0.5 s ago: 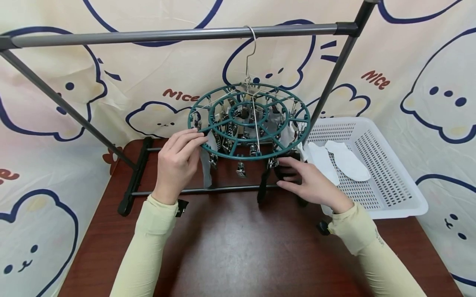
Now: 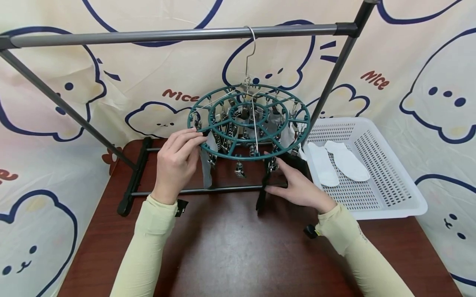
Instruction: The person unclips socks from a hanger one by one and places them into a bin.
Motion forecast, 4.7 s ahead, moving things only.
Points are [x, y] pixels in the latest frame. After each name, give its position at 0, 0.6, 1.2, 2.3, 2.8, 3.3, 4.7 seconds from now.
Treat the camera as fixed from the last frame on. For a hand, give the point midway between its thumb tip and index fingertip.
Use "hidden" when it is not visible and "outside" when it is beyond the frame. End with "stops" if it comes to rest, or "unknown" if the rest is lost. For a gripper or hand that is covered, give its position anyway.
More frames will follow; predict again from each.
black sock: [263, 191] [263, 186] [265, 191] [269, 200] [268, 199] [269, 200] [313, 177]
left hand: [198, 139] [198, 140] [199, 145] [266, 166] [264, 166] [261, 163] [253, 158]
right hand: [261, 171] [260, 184] [258, 183] [256, 181] [254, 181] [254, 187] [302, 176]

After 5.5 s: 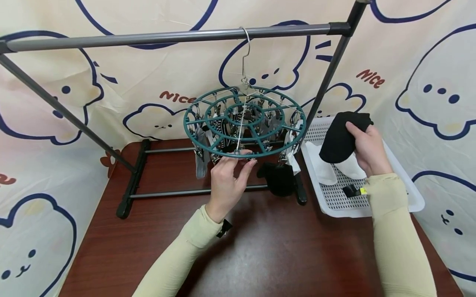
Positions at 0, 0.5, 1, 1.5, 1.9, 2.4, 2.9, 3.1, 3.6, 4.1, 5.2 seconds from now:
black sock: [342, 137] [333, 134] [327, 137] [329, 145] [326, 150] [323, 149] [326, 149] stops
left hand: [249, 156] [249, 156] [249, 155] [248, 154] [246, 153] [245, 154] [244, 153] [244, 153] [243, 153] [242, 153] [238, 153]
right hand: [340, 120] [332, 126] [324, 134] [332, 143] [340, 142] [328, 148] [336, 151] [335, 152] [338, 148] [335, 149] [327, 137]

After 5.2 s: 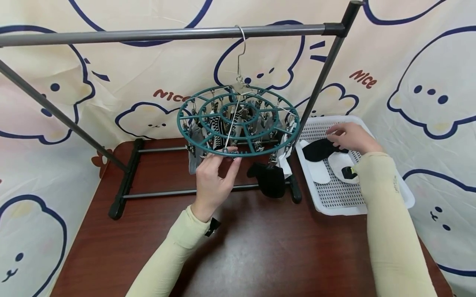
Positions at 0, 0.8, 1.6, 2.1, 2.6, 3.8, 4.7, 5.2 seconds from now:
black sock: [269, 180] [269, 180] [249, 192] [251, 193] [253, 197] [255, 197] [265, 206] [291, 188]
left hand: [234, 153] [225, 151] [227, 162] [223, 168] [247, 167] [252, 168] [249, 166] [248, 165]
right hand: [321, 136] [266, 178] [244, 187] [243, 186] [241, 187] [239, 185] [251, 202] [276, 182]

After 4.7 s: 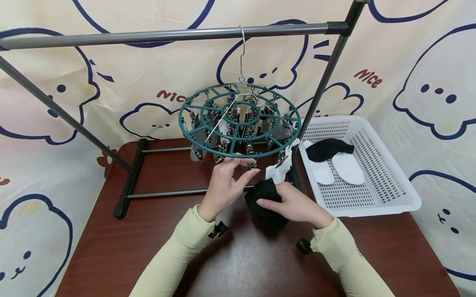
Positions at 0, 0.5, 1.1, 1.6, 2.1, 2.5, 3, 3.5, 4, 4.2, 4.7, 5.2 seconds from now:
black sock: [265, 206] [292, 188] [332, 159] [338, 159] [338, 160] [343, 160] [357, 160] [337, 164] [325, 166] stops
left hand: [251, 166] [250, 165] [249, 165] [249, 165] [247, 165] [245, 166] [244, 166] [244, 166] [244, 166] [244, 166] stops
right hand: [253, 202] [279, 182] [319, 153] [326, 154] [324, 154] [330, 147] [346, 146] [325, 154] [315, 159] [314, 161] [316, 162] [318, 166]

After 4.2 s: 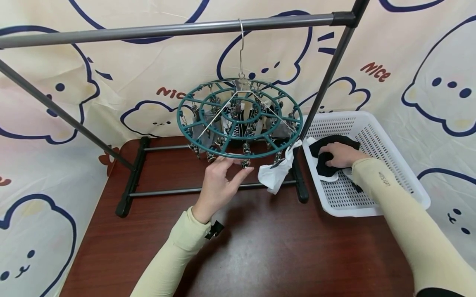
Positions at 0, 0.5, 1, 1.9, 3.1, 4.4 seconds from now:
white sock: [273, 176] [273, 176] [273, 176] [273, 176] [253, 187] [251, 197]
left hand: [245, 165] [245, 165] [242, 165] [237, 161] [219, 154] [244, 167]
right hand: [318, 159] [320, 159] [322, 164] [321, 152] [253, 187] [240, 192]

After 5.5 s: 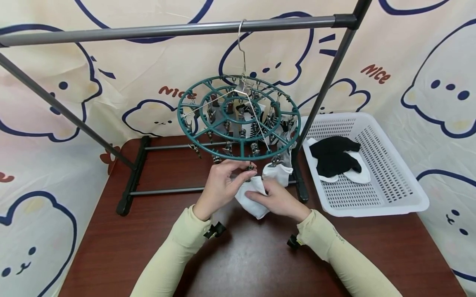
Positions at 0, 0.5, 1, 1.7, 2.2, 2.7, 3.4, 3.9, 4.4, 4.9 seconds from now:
white sock: [252, 197] [251, 200] [255, 207] [318, 167] [338, 146] [326, 151] [324, 155] stops
left hand: [250, 169] [246, 167] [244, 166] [242, 166] [240, 166] stops
right hand: [241, 194] [241, 197] [252, 208] [309, 165] [328, 139] [315, 142] [315, 147] [318, 150] stops

